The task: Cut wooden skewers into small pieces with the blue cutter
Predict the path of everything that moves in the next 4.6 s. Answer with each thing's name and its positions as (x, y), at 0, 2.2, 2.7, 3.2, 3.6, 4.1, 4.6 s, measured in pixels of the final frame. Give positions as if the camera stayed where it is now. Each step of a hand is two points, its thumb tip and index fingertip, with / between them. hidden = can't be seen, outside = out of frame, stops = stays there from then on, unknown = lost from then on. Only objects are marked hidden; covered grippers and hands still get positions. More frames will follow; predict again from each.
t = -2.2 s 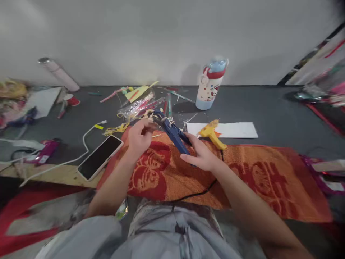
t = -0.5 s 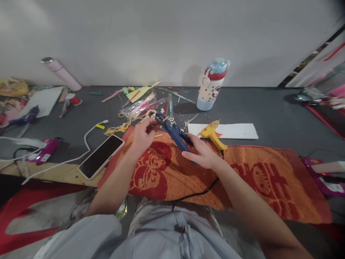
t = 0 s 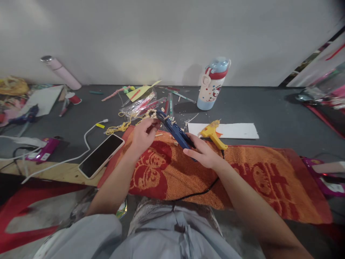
short wooden skewer: (161, 121) (169, 114) (165, 115) (166, 114) (163, 118) (162, 121) (162, 121)
left hand: (158, 126)/(160, 124) (172, 134)/(170, 134) (183, 141)/(181, 136) (183, 139)/(181, 135) (161, 127)/(160, 121) (157, 127)/(160, 130) (155, 127)/(161, 125)
right hand: (183, 150)/(182, 134) (183, 144)/(178, 138) (179, 148)/(173, 136) (180, 145)/(173, 140) (181, 146)/(178, 136) (181, 151)/(174, 139) (180, 153)/(178, 137)

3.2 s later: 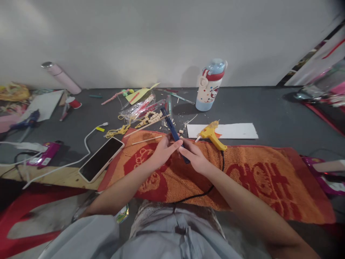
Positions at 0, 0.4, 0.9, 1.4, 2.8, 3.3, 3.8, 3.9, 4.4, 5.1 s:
short wooden skewer: (165, 117) (161, 120) (161, 124) stops
left hand: (181, 141)/(180, 137) (160, 129)/(159, 123) (156, 129)/(159, 132) (154, 129)/(160, 127) (158, 130)/(157, 130) (159, 129)/(159, 133) (158, 129)/(161, 131) (158, 129)/(162, 129) stops
right hand: (179, 147)/(173, 141) (180, 148)/(177, 138) (180, 153)/(173, 141) (180, 155)/(177, 139) (184, 159)/(179, 138) (180, 158)/(179, 137) (180, 154)/(179, 137) stops

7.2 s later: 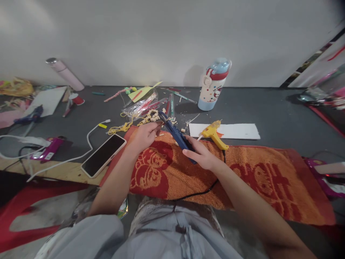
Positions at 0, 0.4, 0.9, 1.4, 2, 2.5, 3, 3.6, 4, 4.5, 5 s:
short wooden skewer: (162, 124) (163, 125) (164, 123) (171, 114) (167, 116) (167, 115) (167, 117) (163, 121) (162, 122) (161, 124) (161, 125)
left hand: (156, 129)/(158, 135) (159, 128)/(162, 133) (157, 129)/(159, 135) (179, 136)/(178, 136) (184, 140)/(184, 137) (184, 139)/(182, 135) (185, 139)/(184, 135) (160, 125)/(161, 122) (158, 126)/(160, 123) (155, 126)/(158, 129) (158, 126)/(157, 129)
right hand: (183, 150)/(178, 138) (183, 152)/(180, 138) (182, 148)/(178, 138) (184, 144)/(179, 138) (180, 147)/(175, 135) (180, 146)/(175, 135) (178, 150)/(176, 137) (179, 151)/(176, 140) (179, 156)/(174, 145) (178, 157)/(177, 138) (181, 158)/(181, 136)

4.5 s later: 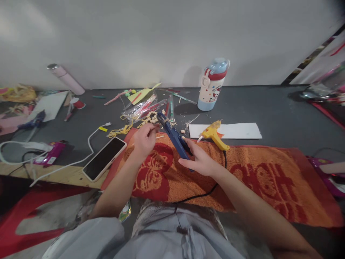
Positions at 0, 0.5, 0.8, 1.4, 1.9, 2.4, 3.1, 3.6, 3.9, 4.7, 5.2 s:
short wooden skewer: (160, 126) (160, 128) (161, 128) (160, 131) (160, 127) (162, 127) (163, 126) (163, 126) (163, 126) (163, 125) (167, 118)
left hand: (154, 128)/(157, 131) (157, 128)/(157, 131) (157, 128)/(157, 131) (160, 130)/(156, 133) (160, 129)/(159, 131) (159, 128)/(158, 131) (161, 129)/(159, 131) (162, 128)/(159, 131) (161, 128)/(160, 131) (160, 127)/(159, 131) (182, 140)/(182, 136)
right hand: (178, 160)/(177, 140) (180, 160)/(181, 138) (179, 160)/(179, 139) (185, 160)/(184, 135) (180, 157)/(184, 134) (182, 158)/(178, 139) (182, 158)/(181, 138) (184, 157)/(182, 139) (183, 156)/(181, 140) (181, 152)/(178, 141) (180, 150)/(176, 140)

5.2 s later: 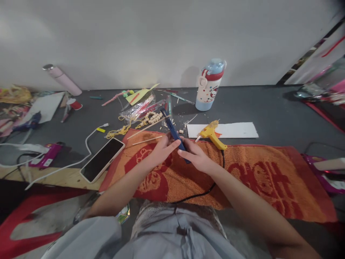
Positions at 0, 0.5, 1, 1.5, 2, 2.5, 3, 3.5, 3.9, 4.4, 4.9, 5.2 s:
short wooden skewer: (165, 118) (165, 119) (166, 117) (161, 123) (160, 124) (160, 126) (161, 125) (163, 126) (163, 125) stops
left hand: (180, 140)/(181, 137) (181, 142)/(180, 138) (177, 138)/(175, 133) (157, 128)/(159, 129) (154, 129)/(158, 128) (156, 129)/(159, 130) (157, 129)/(160, 131) (159, 128)/(161, 130) stops
right hand: (178, 150)/(174, 141) (177, 153)/(173, 140) (178, 150)/(175, 140) (178, 157)/(176, 139) (177, 159)/(178, 139) (179, 157)/(181, 136) stops

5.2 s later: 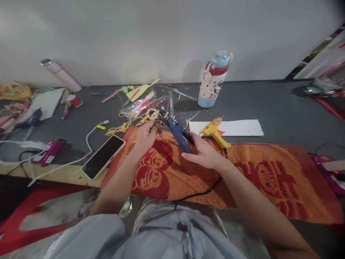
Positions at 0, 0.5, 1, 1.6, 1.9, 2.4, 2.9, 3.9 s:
left hand: (160, 123)/(163, 126) (159, 123)/(163, 127) (155, 125)/(160, 127) (155, 126)/(160, 124) (156, 127)/(162, 126) (158, 125)/(163, 126) (158, 126)/(162, 129) (156, 129)/(159, 132)

